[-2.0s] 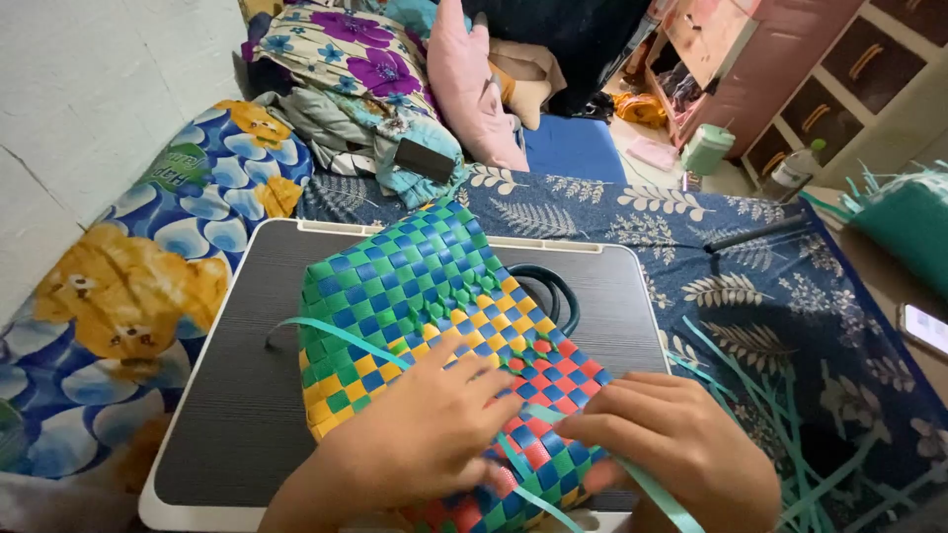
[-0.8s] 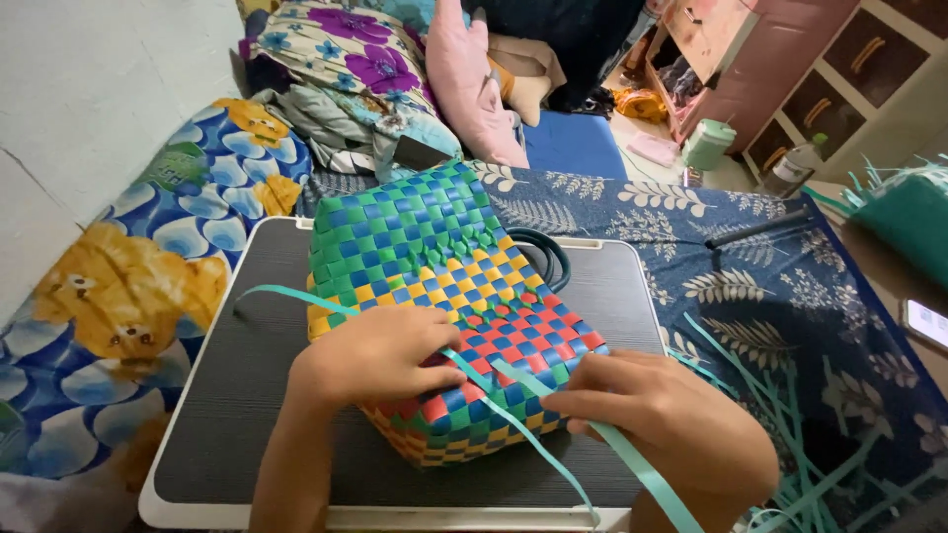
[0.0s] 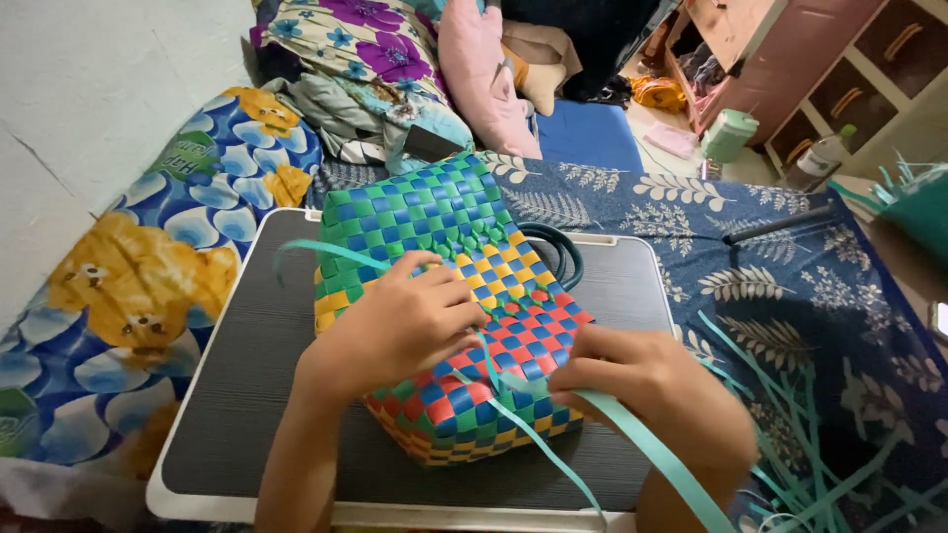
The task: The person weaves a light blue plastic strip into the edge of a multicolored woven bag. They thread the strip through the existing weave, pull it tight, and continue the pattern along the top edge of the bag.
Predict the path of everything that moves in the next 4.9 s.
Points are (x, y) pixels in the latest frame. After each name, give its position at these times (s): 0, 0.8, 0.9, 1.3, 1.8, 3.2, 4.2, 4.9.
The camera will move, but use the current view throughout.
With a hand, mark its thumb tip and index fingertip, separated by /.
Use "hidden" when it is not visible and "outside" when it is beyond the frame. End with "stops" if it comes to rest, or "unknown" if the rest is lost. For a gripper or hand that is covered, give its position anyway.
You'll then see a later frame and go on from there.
wide light blue plastic strip: (637, 432) (608, 437) (608, 424) (610, 418) (608, 448) (630, 447) (648, 451) (625, 464)
turquoise plastic strip: (378, 265) (357, 297) (354, 303) (293, 417) (321, 367) (327, 369) stops
left hand: (477, 339)/(471, 330) (477, 377)/(473, 350) (473, 368)/(469, 362) (469, 380)/(476, 386) (462, 379)/(471, 380) (486, 406)/(482, 377) (497, 407)/(481, 375) (493, 413)/(475, 385)
right hand: (556, 393)/(562, 395) (519, 389)/(523, 395) (514, 385)/(520, 389) (516, 383)/(523, 382) (552, 398)/(521, 404) (564, 414)/(546, 425) (586, 412)/(566, 426) (556, 415)/(549, 398)

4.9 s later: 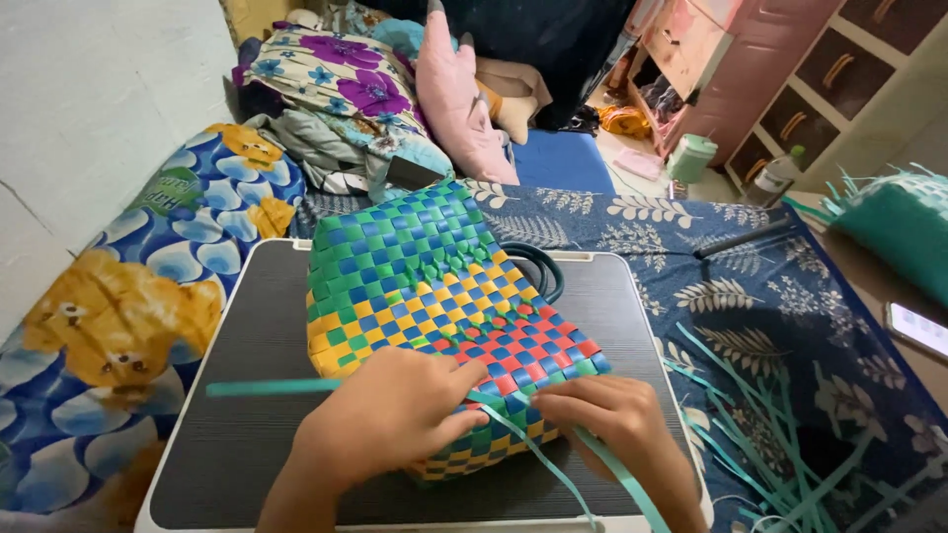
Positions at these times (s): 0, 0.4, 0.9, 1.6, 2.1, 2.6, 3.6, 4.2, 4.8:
multicolored woven bag: (440, 323) (441, 325) (430, 334) (439, 363) (441, 369) (437, 366) (437, 370) (440, 378) (443, 383)
wide light blue plastic strip: (610, 462) (597, 477) (601, 497) outside outside outside outside (587, 520) (545, 489)
turquoise plastic strip: (326, 385) (327, 375) (318, 389) (319, 445) (317, 460) (309, 460) (299, 457) (294, 459) (305, 460)
left hand: (484, 422)/(465, 396) (480, 419)/(483, 364) (486, 430)/(421, 425) (486, 525)/(494, 471) outside/(487, 490) outside/(463, 496) outside/(454, 503) outside/(447, 515) outside/(478, 487)
right hand: (543, 420)/(535, 404) (526, 416)/(526, 411) (522, 411)/(522, 411) (537, 489)/(543, 480) (533, 506)/(539, 481) (518, 488)/(524, 467) (537, 503)/(542, 491) (576, 522)/(576, 512) (575, 530)/(567, 515)

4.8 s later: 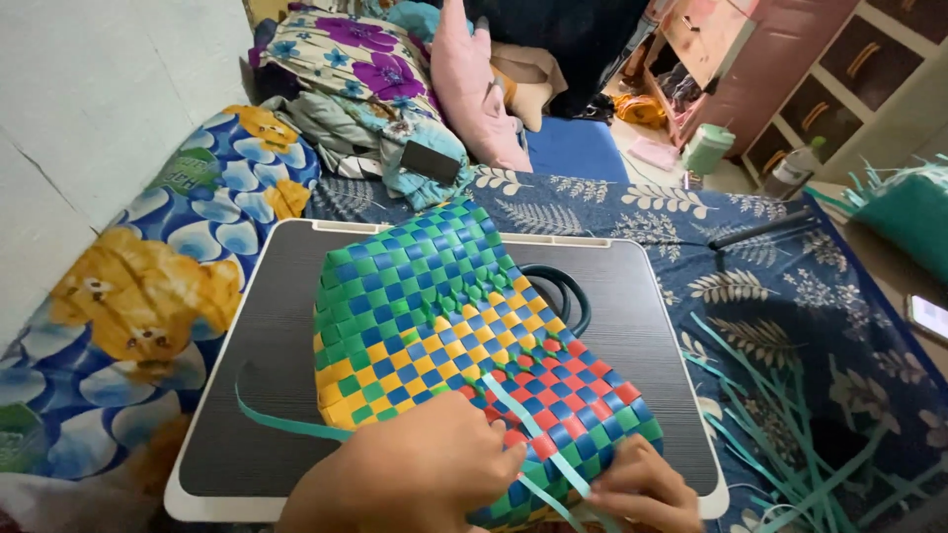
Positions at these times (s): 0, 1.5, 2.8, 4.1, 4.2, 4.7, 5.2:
multicolored woven bag: (467, 363) (465, 370) (468, 375) (483, 381) (483, 381) (479, 382) (473, 368)
wide light blue plastic strip: (566, 468) (538, 459) (532, 410) (527, 352) (526, 352) (527, 354) (525, 366)
turquoise plastic strip: (333, 432) (324, 450) (323, 450) (401, 453) (401, 453) (401, 453) (330, 420)
left hand: outside/(499, 464) (493, 511)/(501, 487) outside/(494, 476) (378, 242)/(400, 295) (394, 254)/(413, 311) (426, 286)/(432, 339) (518, 491)/(442, 457)
right hand: (596, 507)/(588, 492) (599, 529)/(612, 519) (532, 529)/(533, 514) (568, 521)/(552, 500) (563, 522)/(554, 500) outside/(556, 506) outside/(570, 532)

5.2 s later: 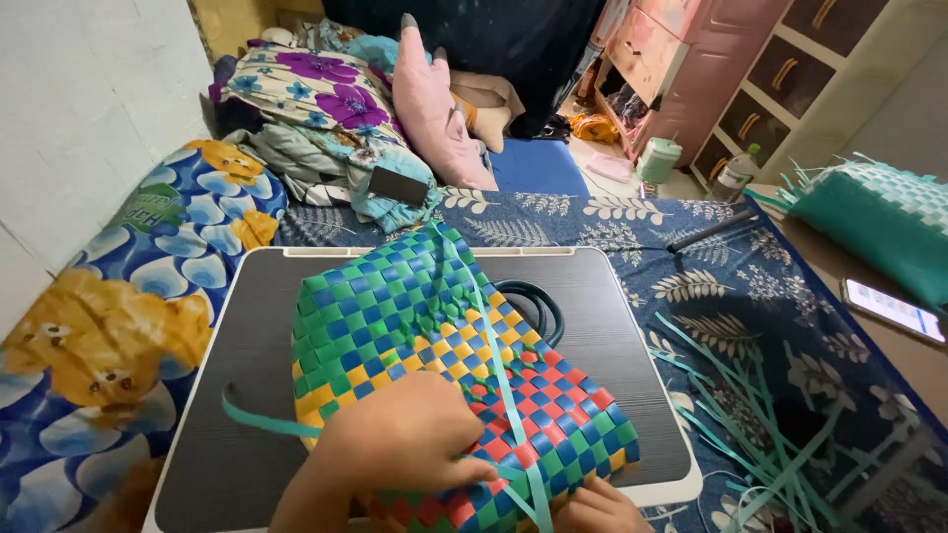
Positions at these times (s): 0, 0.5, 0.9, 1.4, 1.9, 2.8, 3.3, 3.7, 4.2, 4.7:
wide light blue plastic strip: (496, 363) (460, 368) (448, 360) (456, 355) (466, 350) (439, 351) (455, 356) (440, 338) (455, 328) (466, 316)
turquoise plastic strip: (311, 432) (305, 442) (325, 442) (319, 446) (320, 444) (316, 446) (302, 452) (303, 456) (313, 455) (312, 452)
left hand: (498, 481)/(423, 455) (497, 498)/(411, 472) (504, 504)/(432, 480) (501, 508)/(422, 485) (501, 523)/(420, 489) (493, 525)/(426, 488) (485, 532)/(431, 489) (488, 528)/(421, 493) (493, 519)/(425, 484) (494, 515)/(423, 480)
right hand: (552, 531)/(554, 526) (566, 522)/(565, 482) (566, 486)/(550, 486) (559, 517)/(549, 488) (551, 509)/(553, 464) (555, 504)/(564, 446) (570, 515)/(564, 473) (533, 490)/(533, 455) (545, 469)/(536, 464) (539, 453)/(545, 425)

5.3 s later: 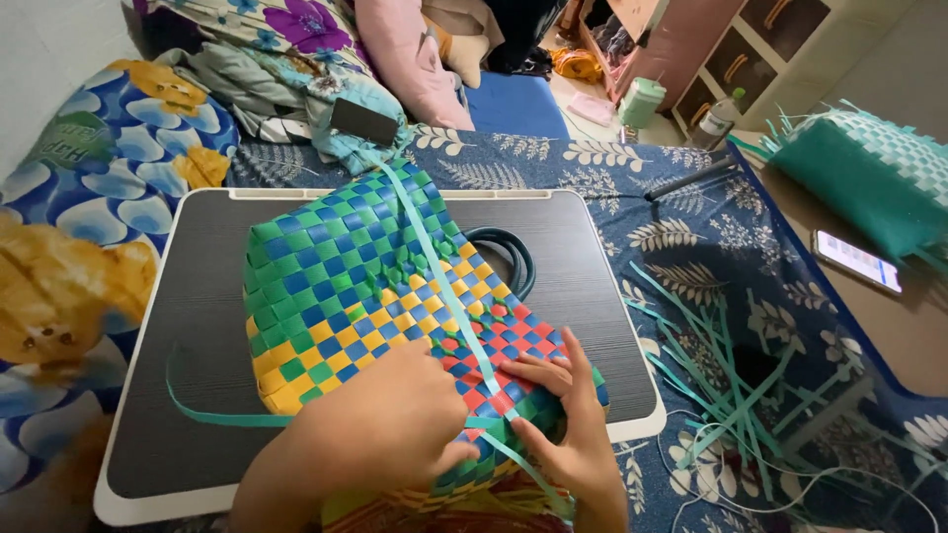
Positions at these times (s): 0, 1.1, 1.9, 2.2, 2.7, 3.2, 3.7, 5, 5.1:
multicolored woven bag: (412, 320) (416, 323) (426, 336) (435, 341) (427, 337) (422, 331) (419, 325) (429, 331) (427, 330)
turquoise plastic strip: (281, 420) (350, 300) (370, 260) (424, 301) (432, 283) stops
thin light blue plastic strip: (530, 472) (530, 472) (530, 472) (530, 472) (530, 472) (516, 465) (450, 403) (437, 396) (440, 399)
left hand: (479, 462)/(405, 447) (474, 375)/(478, 382) (291, 157)/(311, 185) (365, 250)/(384, 208) (451, 390)/(390, 398) (445, 476)/(401, 452) (453, 510)/(396, 469) (344, 235)/(314, 202) (370, 270)/(328, 163)
right hand: (514, 413)/(562, 325) (522, 382)/(516, 352) (520, 398)/(513, 364) (524, 400)/(512, 367) (553, 453)/(537, 453) (528, 461)/(535, 483) (488, 440)/(500, 467) (544, 409)/(535, 440) (544, 408)/(536, 439)

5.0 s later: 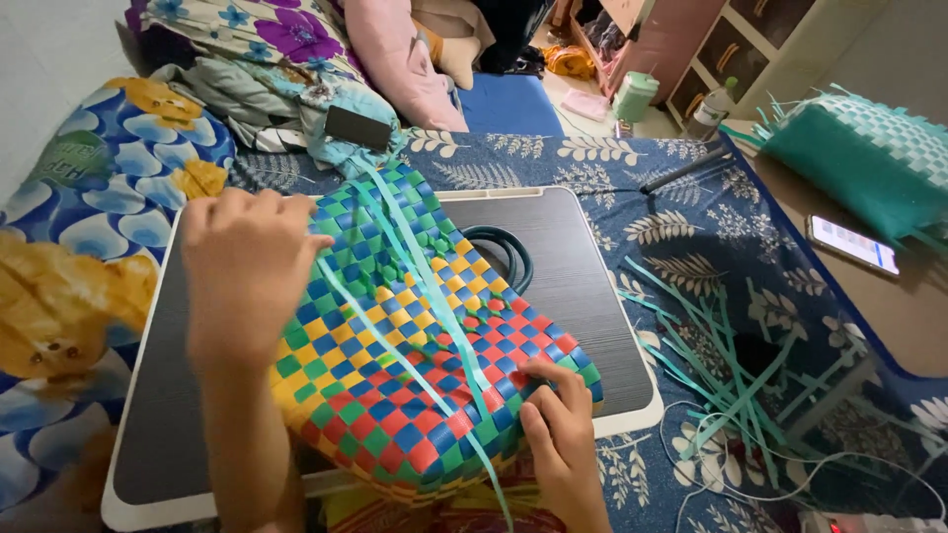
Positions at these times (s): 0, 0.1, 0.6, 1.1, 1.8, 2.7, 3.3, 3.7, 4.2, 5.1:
turquoise plastic strip: (415, 277) (415, 277) (415, 277) (415, 277) (415, 277) (415, 277) (415, 277) (417, 269) (392, 289) (387, 281)
thin light blue plastic strip: (430, 392) (431, 395) (439, 405) (417, 361) (332, 301) (297, 300) (305, 289) (298, 295) stops
left hand: (330, 238)/(300, 207) (355, 271)/(309, 168) (451, 412)/(419, 403) (407, 350)/(440, 269) (381, 310)/(364, 332) (427, 372)/(401, 389) (434, 365)/(410, 372) (448, 352)/(441, 366) (468, 388)/(458, 390) (470, 355)/(449, 372)

